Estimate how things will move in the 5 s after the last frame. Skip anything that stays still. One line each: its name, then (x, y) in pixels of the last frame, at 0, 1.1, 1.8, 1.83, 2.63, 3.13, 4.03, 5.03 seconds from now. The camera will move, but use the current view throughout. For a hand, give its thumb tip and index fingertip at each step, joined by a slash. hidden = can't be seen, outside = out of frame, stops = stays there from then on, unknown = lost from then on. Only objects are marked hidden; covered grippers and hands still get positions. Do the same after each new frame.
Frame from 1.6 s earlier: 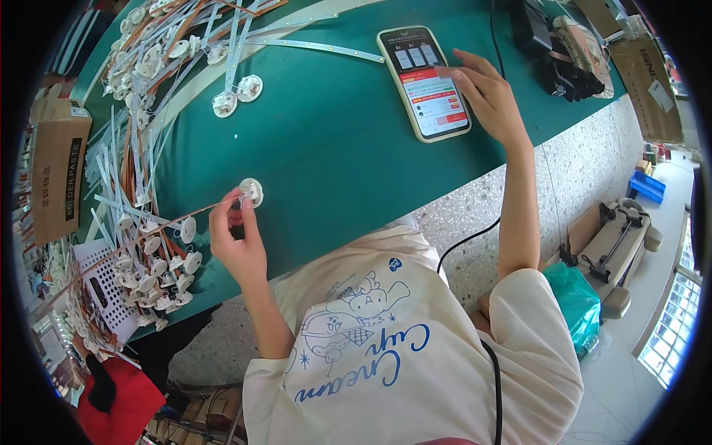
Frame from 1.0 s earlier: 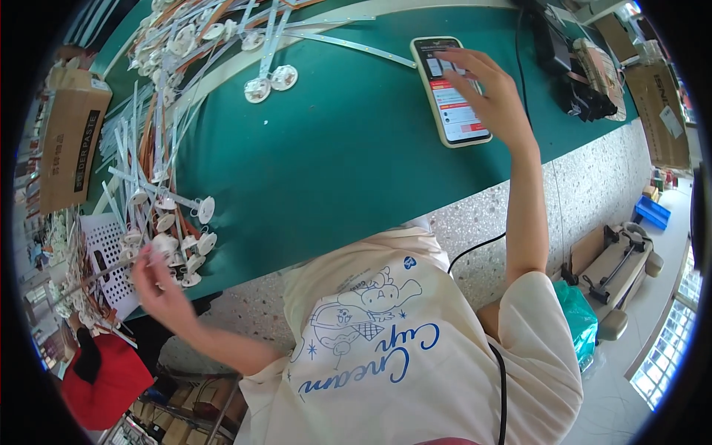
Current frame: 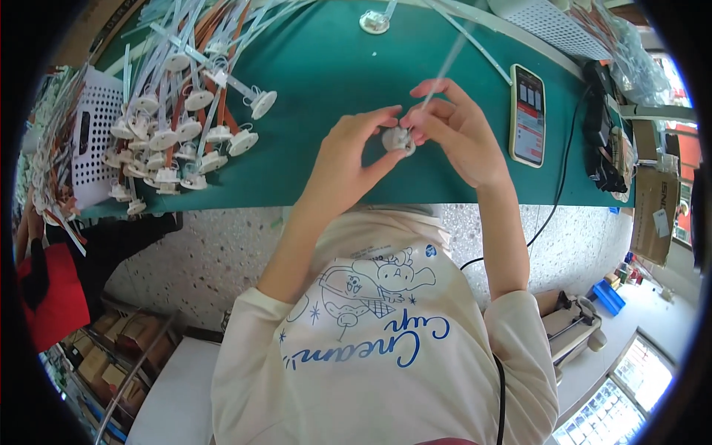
LED strip with round white base: (436, 83) (498, 130) (506, 144) (506, 145) (521, 153) (535, 155) (537, 157) (494, 182)
left hand: (399, 153)/(393, 112) (400, 166)/(400, 136) (411, 171)/(397, 143) (411, 171)/(397, 143) (415, 171)/(404, 146) (417, 164)/(405, 157) (419, 169)/(405, 154) (381, 159)/(373, 120)
right hand: (417, 111)/(413, 96) (444, 135)/(442, 126) (436, 149)/(440, 141) (435, 150)/(439, 142) (436, 149)/(444, 147) (437, 149)/(439, 148) (437, 149)/(443, 144) (408, 151)/(413, 143)

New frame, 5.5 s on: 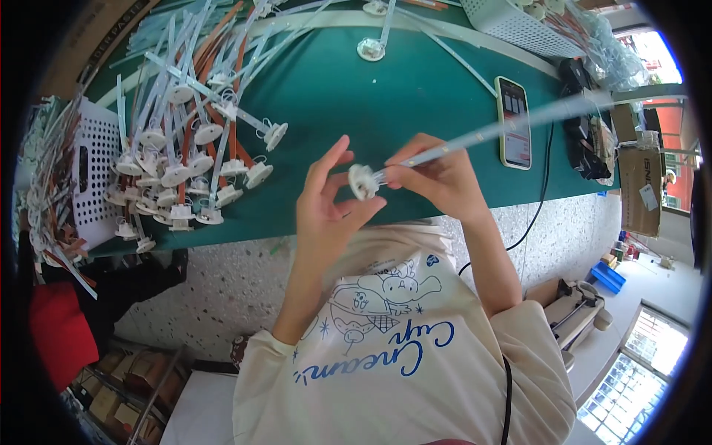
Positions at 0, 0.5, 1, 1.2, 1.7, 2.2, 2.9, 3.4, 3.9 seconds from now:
LED strip with round white base: (388, 20) (397, 6) (483, 136) (484, 148) (467, 144) (470, 131) (476, 126) (486, 136) (483, 125)
left hand: (375, 199)/(353, 148) (214, 174)/(164, 162) (399, 178)/(394, 146) (397, 181)/(393, 154) (394, 175)/(393, 138) (407, 189)/(396, 154) (415, 179)/(415, 146) (416, 166)/(410, 130) (414, 165)/(404, 133)
right hand: (391, 175)/(392, 163) (380, 38)/(393, 30) (425, 153)/(417, 147) (432, 154)/(423, 150) (425, 150)/(421, 142) (433, 156)/(428, 142) (440, 143)/(442, 140) (448, 135)/(442, 125) (431, 142)/(432, 135)

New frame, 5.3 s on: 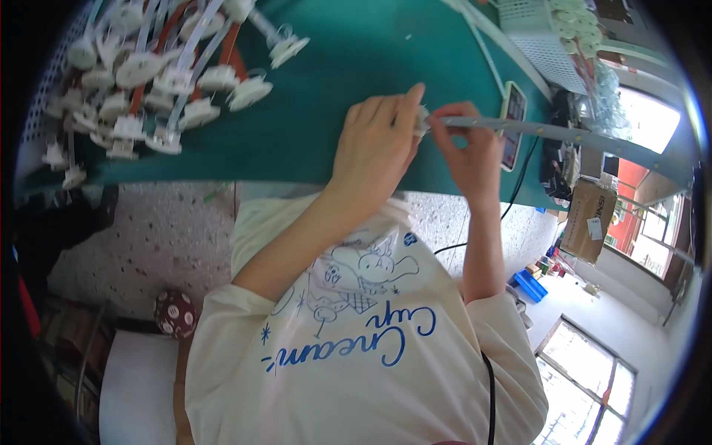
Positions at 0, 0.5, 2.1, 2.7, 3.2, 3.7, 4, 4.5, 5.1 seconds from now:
LED strip with round white base: (540, 130) outside (194, 26) stops
LED strip with round white base: hidden hidden (481, 128) (494, 119) (503, 121) (507, 98) (510, 96) (515, 88) (520, 103)
left hand: (415, 138)/(424, 89) (359, 94)/(330, 54) (376, 147)/(375, 104) (376, 149)/(376, 118) (373, 132)/(394, 88) (395, 125)/(408, 63) (396, 126)/(407, 67) stops
right hand: (433, 120)/(439, 115) (473, 68)/(482, 50) (531, 141)/(541, 92) (481, 117)/(461, 109) (474, 108)/(460, 107) (446, 97)/(443, 91) (430, 101)/(438, 97) (424, 103)/(436, 94) (422, 106)/(432, 103)

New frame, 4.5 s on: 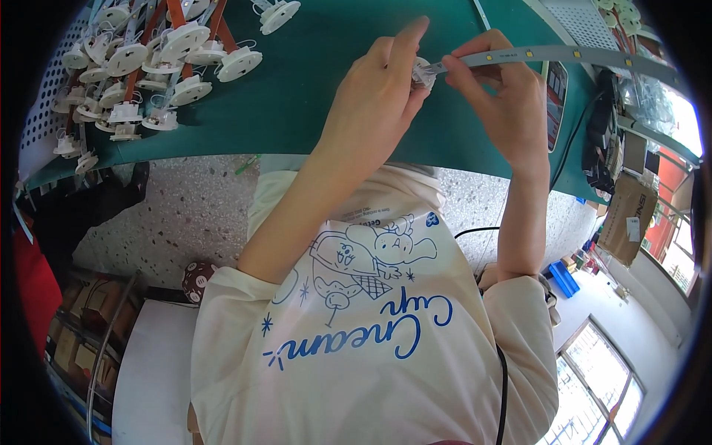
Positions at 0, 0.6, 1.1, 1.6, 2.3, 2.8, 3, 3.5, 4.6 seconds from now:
LED strip with round white base: (553, 53) (560, 71) (574, 59) outside outside stops
LED strip with round white base: (482, 14) (482, 14) (482, 14) (482, 14) outside (595, 93) (596, 91) (589, 135) (569, 127)
left hand: (421, 90)/(421, 27) (424, 89)/(422, 27) (426, 89)/(427, 24) (293, 4)/outside (322, 21)/outside (417, 93)/(421, 31) (450, 102)/(459, 41) (469, 108)/(481, 86) (439, 127)/(443, 101)
right hand: (447, 65)/(461, 56) (445, 68)/(457, 65) (446, 62)/(458, 59) (472, 28)/(478, 2) (518, 81)/(519, 69) (679, 154)/(681, 143) unknown

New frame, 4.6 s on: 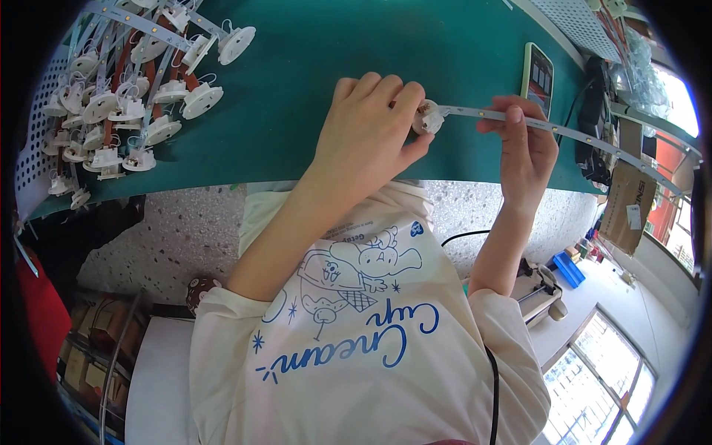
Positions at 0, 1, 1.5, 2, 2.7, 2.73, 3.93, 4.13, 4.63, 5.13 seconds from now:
LED strip with round white base: (551, 128) (550, 140) (538, 151) (535, 143) (522, 141) (522, 141) (509, 148) (507, 146) (526, 183) (537, 181)
left hand: (417, 135)/(418, 108) (418, 133)/(426, 104) (419, 135)/(424, 105) (430, 143)/(423, 112) (431, 144)/(424, 111) (431, 144)/(424, 111) (432, 145)/(428, 110) (432, 143)/(429, 112) (433, 137)/(429, 110) (435, 138)/(428, 105)
right hand: (516, 109)/(497, 104) (497, 110)/(496, 94) (492, 133)/(489, 115) (483, 127)/(482, 113) (488, 128)/(501, 123) (486, 126)/(498, 122) (457, 132)/(477, 125) (459, 129)/(473, 129) (456, 126)/(465, 126) (456, 126)/(464, 124)

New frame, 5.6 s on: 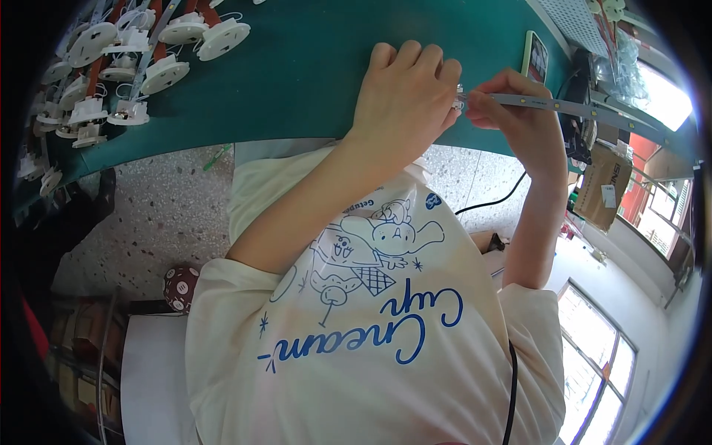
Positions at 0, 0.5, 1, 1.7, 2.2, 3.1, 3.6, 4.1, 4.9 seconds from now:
LED strip with round white base: (562, 107) (567, 138) (561, 141) (538, 145) (525, 137) hidden hidden hidden hidden
LED strip with round white base: hidden hidden hidden hidden hidden outside outside (530, 47) (539, 111)
left hand: (446, 105)/(441, 79) (444, 103)/(440, 83) (456, 99)/(457, 60) (440, 89)/(448, 55) (432, 86)/(443, 55) unknown
right hand: (472, 95)/(479, 98) (470, 98)/(475, 100) (496, 97)/(498, 84) (480, 94)/(483, 83) (470, 87)/(471, 80) outside (491, 26)/(470, 21) (473, 67)/(457, 55) (478, 97)/(473, 84)

